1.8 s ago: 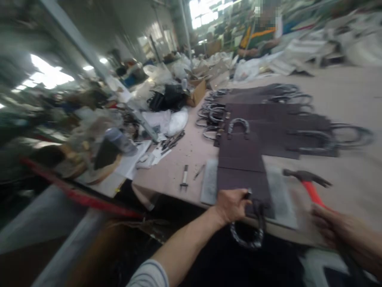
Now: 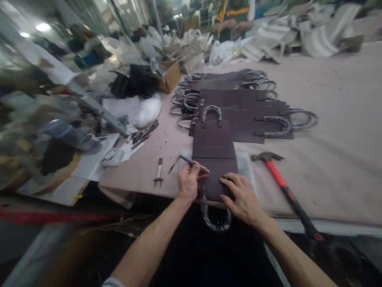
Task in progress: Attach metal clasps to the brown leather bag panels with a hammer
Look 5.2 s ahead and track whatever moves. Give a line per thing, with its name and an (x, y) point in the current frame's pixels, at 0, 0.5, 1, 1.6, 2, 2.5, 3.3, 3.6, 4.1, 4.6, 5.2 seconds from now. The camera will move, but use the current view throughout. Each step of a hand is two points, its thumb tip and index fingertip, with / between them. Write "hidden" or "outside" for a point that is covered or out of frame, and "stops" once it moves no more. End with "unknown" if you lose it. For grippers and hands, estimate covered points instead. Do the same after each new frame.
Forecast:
red and black claw hammer: (282, 184) (282, 184) (282, 184) (282, 184) (282, 184) (282, 184) (282, 184) (288, 192) (290, 206) (270, 215) (290, 193)
flat dark metal punch: (191, 163) (163, 158) (168, 160) stops
thin silver hole punch: (174, 164) (174, 164) (174, 164) (179, 160) (195, 169) (213, 179) (215, 184) (218, 187) stops
left hand: (200, 165)/(201, 167) (165, 162)/(162, 162) (162, 163)/(162, 163) (179, 165)/(177, 165) (196, 166)/(194, 166) (213, 179)/(213, 181) (214, 184)/(217, 185) (217, 188)/(221, 189) stops
right hand: (224, 194)/(221, 180) (238, 197)/(229, 193) (237, 194)/(229, 193) (234, 193)/(228, 192) (235, 192)/(228, 193) (235, 193)/(229, 193) (275, 191)/(274, 184) (282, 197)/(289, 195) (276, 203)/(282, 215) (273, 217)/(281, 231) (286, 191)/(290, 204)

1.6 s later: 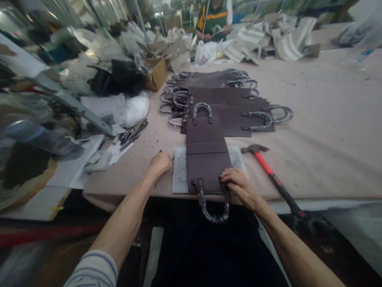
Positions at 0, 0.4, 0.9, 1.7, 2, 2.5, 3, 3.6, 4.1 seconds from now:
red and black claw hammer: (269, 173) (269, 173) (269, 173) (269, 173) (274, 178) (282, 187) (267, 197) (277, 178) (277, 178)
thin silver hole punch: (173, 159) (193, 164) (212, 172) (214, 177) (216, 180) stops
left hand: (173, 163)/(171, 164) (192, 162)/(190, 163) (209, 173)/(209, 175) (211, 178)/(213, 179) (214, 181)/(217, 182) (213, 180)/(217, 180) stops
right hand: (229, 184)/(224, 184) (230, 183)/(225, 185) (230, 184)/(225, 184) (264, 178)/(263, 173) (270, 183)/(275, 180) (270, 187)/(275, 197) (269, 199)/(276, 210) (274, 177)/(277, 188) (223, 182)/(219, 176)

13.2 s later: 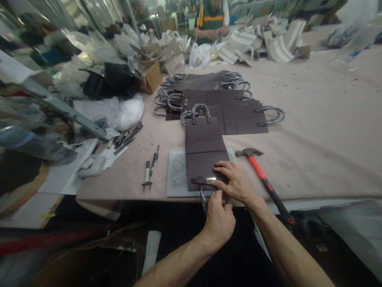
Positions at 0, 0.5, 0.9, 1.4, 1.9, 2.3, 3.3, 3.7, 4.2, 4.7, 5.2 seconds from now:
two-pronged metal punch: (147, 175) (147, 175) (148, 171) (136, 171) (178, 170) (178, 177) (179, 180) (178, 186) (183, 180) (182, 192) (181, 193)
left hand: (230, 206)/(231, 192) (194, 183)/(200, 182) (151, 178)/(144, 179) (146, 176)/(140, 175) (188, 174)/(185, 170) (188, 179)/(185, 176) (189, 181)/(188, 178) (187, 183)/(187, 181) (191, 179)/(192, 178) (190, 185)/(192, 182) (189, 185)/(190, 181)
right hand: (214, 180)/(213, 171) (213, 178)/(213, 170) (213, 176)/(213, 170) (212, 178)/(211, 170) (203, 182)/(202, 176) (204, 179)/(203, 176) (205, 179)/(203, 176) (205, 178)/(203, 175) (205, 178)/(203, 175) (202, 173)/(206, 177) (194, 172)/(201, 173)

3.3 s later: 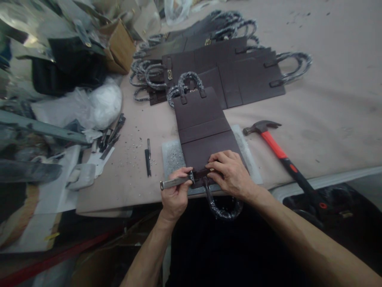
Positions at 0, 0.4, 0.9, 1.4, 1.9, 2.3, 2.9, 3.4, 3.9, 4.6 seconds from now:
red and black claw hammer: (282, 158) (282, 158) (282, 158) (282, 158) (282, 158) (282, 158) (282, 158) (281, 151) (285, 166) (259, 186)
two-pronged metal punch: (177, 182) (177, 189) (182, 180) (182, 195) (181, 197) (181, 191) (184, 182) (189, 176) (191, 174) (194, 174)
left hand: (189, 180)/(187, 177) (188, 183)/(187, 181) (192, 178)/(193, 176) (192, 185)/(193, 183) (190, 185)/(190, 182) (189, 183)/(190, 180) (192, 178)/(193, 176) (193, 177)/(196, 174) (194, 177)/(197, 173) (195, 177)/(200, 175)
right hand: (209, 172)/(207, 169) (209, 171)/(206, 168) (209, 172)/(206, 168) (205, 166)/(210, 168) (195, 166)/(203, 165) (196, 165)/(198, 160) (203, 157)/(204, 155) (271, 148)/(276, 143) (265, 146)/(272, 150) (255, 204)/(273, 214)

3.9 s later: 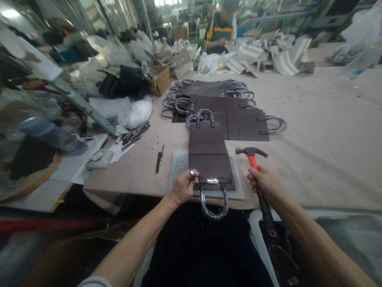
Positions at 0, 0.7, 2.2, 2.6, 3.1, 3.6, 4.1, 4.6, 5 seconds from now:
red and black claw hammer: (258, 183) (237, 180) (264, 183) (264, 183) (264, 183) (264, 183) (264, 183) (265, 185) (266, 186)
two-pronged metal punch: (193, 175) (196, 175) (174, 161) (210, 172) (219, 175) (219, 177) (221, 180) (223, 178) (227, 176)
left hand: (194, 179)/(197, 176) (195, 179)/(199, 178) (185, 165)/(185, 166) (220, 176)/(220, 175) (226, 179)/(227, 176) (226, 179)/(228, 177) (227, 180)/(230, 179) (229, 180)/(231, 178) (229, 180)/(233, 178)
right hand: (248, 167)/(252, 171) (233, 184)/(242, 194) (231, 185)/(227, 178) (232, 192)/(231, 188) (235, 192)/(230, 186) (236, 193)/(231, 188) (256, 189)/(253, 182) (265, 187)/(263, 182) (259, 182)/(260, 180)

